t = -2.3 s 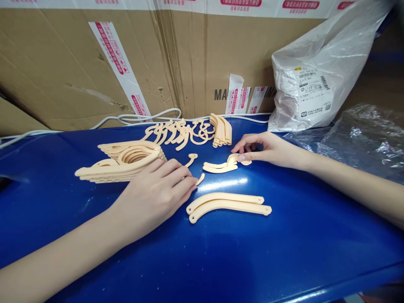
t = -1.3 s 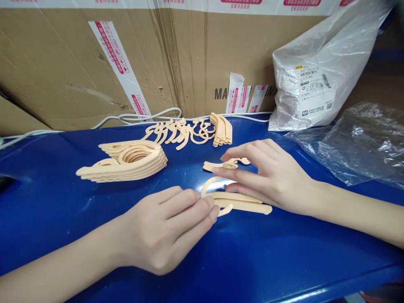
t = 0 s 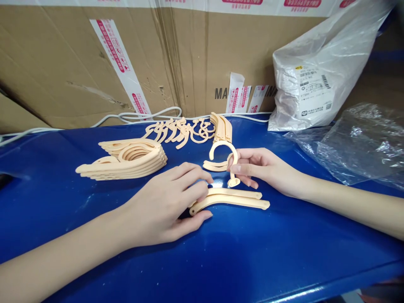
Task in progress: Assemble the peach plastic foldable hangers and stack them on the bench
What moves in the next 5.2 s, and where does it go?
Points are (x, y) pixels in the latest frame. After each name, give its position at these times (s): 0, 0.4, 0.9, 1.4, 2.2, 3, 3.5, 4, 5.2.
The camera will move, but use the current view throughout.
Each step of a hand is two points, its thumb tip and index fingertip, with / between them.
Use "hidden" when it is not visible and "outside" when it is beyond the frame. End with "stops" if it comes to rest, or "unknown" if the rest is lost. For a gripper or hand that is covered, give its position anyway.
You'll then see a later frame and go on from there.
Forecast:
long curved peach hanger arm: (229, 199) (240, 215) (209, 205) (205, 202) (194, 182) (207, 189) (212, 189) (212, 186) (214, 192)
left hand: (208, 208)/(199, 207) (209, 203)/(200, 202) (176, 152)/(185, 170) (207, 214)/(208, 189) (193, 189)/(193, 192) (195, 197)/(208, 191) (198, 198)/(217, 184) (198, 192)/(221, 175) (192, 194)/(218, 182)
right hand: (229, 168)/(232, 175) (229, 170)/(230, 175) (230, 169)/(232, 174) (228, 170)/(229, 176) (226, 171)/(229, 176) (230, 170)/(234, 156) (230, 170)/(231, 154) (232, 169)/(233, 152) (225, 170)/(220, 148)

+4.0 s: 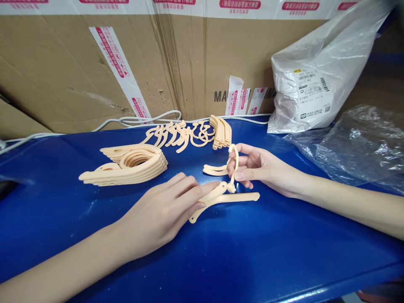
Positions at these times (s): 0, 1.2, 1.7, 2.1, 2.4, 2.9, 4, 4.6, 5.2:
peach plastic hanger hook: (236, 162) (229, 167) (230, 166) (229, 166) (228, 167) (229, 165) (232, 165) stops
left hand: (198, 201)/(221, 184) (192, 202)/(217, 190) (194, 202)/(215, 191) (196, 206)/(215, 192) (197, 205)/(215, 192) (191, 200)/(212, 188) (192, 200)/(210, 188) stops
right hand: (231, 178)/(232, 160) (225, 178)/(219, 155) (227, 177)/(220, 154) (227, 177)/(219, 154) (226, 179)/(217, 152) (225, 177)/(220, 152) (224, 179)/(223, 155) stops

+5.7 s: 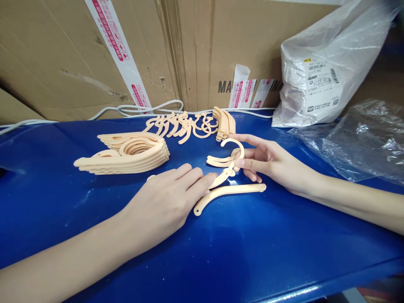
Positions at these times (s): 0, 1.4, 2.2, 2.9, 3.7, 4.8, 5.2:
peach plastic hanger hook: (241, 153) (239, 154) (209, 144) (205, 152) (211, 152) (213, 159) (213, 159)
long curved peach hanger arm: (218, 180) (211, 188) (179, 204) (172, 212) (168, 214) (166, 220) (166, 219)
long curved peach hanger arm: (229, 189) (229, 189) (222, 195) (240, 185) (227, 184) (225, 191) (226, 192)
left hand: (198, 188)/(214, 179) (203, 194)/(219, 178) (209, 179)/(211, 189) (210, 174)/(212, 195) (207, 176)/(214, 177) (210, 184)/(219, 180) (211, 181)/(218, 183)
right hand: (234, 166)/(226, 139) (233, 172)/(223, 136) (232, 193)/(225, 191) (238, 196)/(232, 184) (235, 189)/(219, 178) (236, 192)/(225, 181) (235, 197)/(224, 182)

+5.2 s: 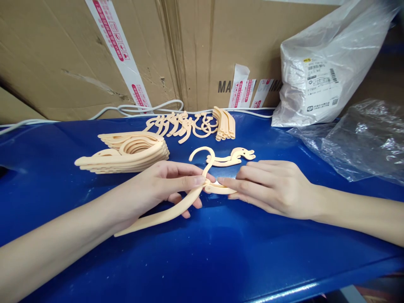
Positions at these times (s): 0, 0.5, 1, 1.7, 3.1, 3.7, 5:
peach plastic hanger hook: (211, 157) (208, 155) (207, 156) (210, 155) (214, 156) (214, 157) (221, 164)
long curved peach hanger arm: (165, 216) (166, 217) (166, 218) (165, 216) (164, 216) (166, 216) (189, 214)
long curved peach hanger arm: (224, 190) (225, 191) (226, 192) (226, 191) (224, 192) (226, 190) (234, 169)
left hand: (210, 180)/(216, 182) (209, 181)/(215, 182) (210, 181)/(216, 183) (212, 180)/(222, 183) (211, 181)/(215, 195) (212, 180)/(215, 195) (217, 193)/(209, 214)
right hand: (233, 196)/(222, 180) (233, 199)/(224, 182) (234, 200)/(226, 184) (235, 198)/(225, 184) (235, 200)/(222, 184) (234, 200)/(222, 182) (235, 186)/(228, 174)

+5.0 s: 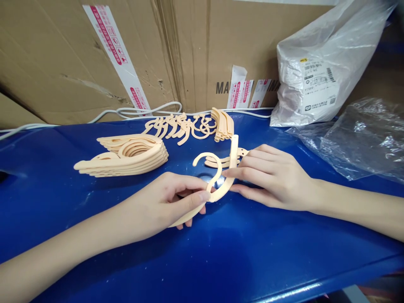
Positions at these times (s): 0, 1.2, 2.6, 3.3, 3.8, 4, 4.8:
peach plastic hanger hook: (218, 166) (231, 150) (232, 156) (228, 157) (235, 137) (234, 137) (230, 151)
long curved peach hanger arm: (187, 216) (224, 195) (234, 175) (230, 173) (224, 176) (220, 185) (221, 180)
long curved peach hanger arm: (232, 171) (231, 131) (231, 146) (224, 150) (242, 134) (243, 130) (234, 141)
short notched peach hanger extension: (218, 165) (218, 165) (199, 184) (199, 177) (198, 172) (198, 172) (201, 177)
short notched peach hanger extension: (226, 159) (226, 159) (206, 166) hidden hidden hidden (200, 174)
left hand: (215, 195)/(207, 216) (212, 200)/(217, 196) (203, 188)/(207, 169) (189, 180)/(209, 161) (202, 175)/(197, 169) (202, 177)/(198, 171) (201, 181)/(193, 189)
right hand: (233, 188)/(226, 175) (247, 157)/(240, 156) (244, 151)/(236, 153) (231, 182)/(230, 176) (233, 183)/(226, 176) (231, 188)/(223, 179) (233, 184)/(227, 176)

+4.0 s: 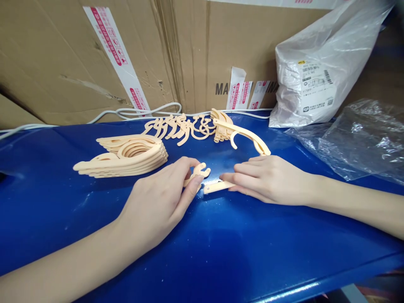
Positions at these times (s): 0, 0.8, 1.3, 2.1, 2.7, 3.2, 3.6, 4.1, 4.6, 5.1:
peach plastic hanger hook: (234, 138) (229, 152) (229, 150) (228, 156) (227, 166) (226, 153) (227, 158) stops
long curved peach hanger arm: (242, 131) (234, 142) (234, 141) (233, 145) (231, 160) (231, 143) (232, 150) stops
short notched peach hanger extension: (198, 173) (201, 178) (201, 179) (200, 187) (202, 192) stops
left hand: (202, 177)/(199, 172) (201, 181)/(194, 190) (199, 180)/(194, 190) (213, 198)/(199, 185) (212, 199)/(190, 201) (211, 199)/(196, 195) (212, 201)/(196, 192) (214, 202)/(194, 197) (213, 199)/(191, 198) (213, 202)/(192, 198)

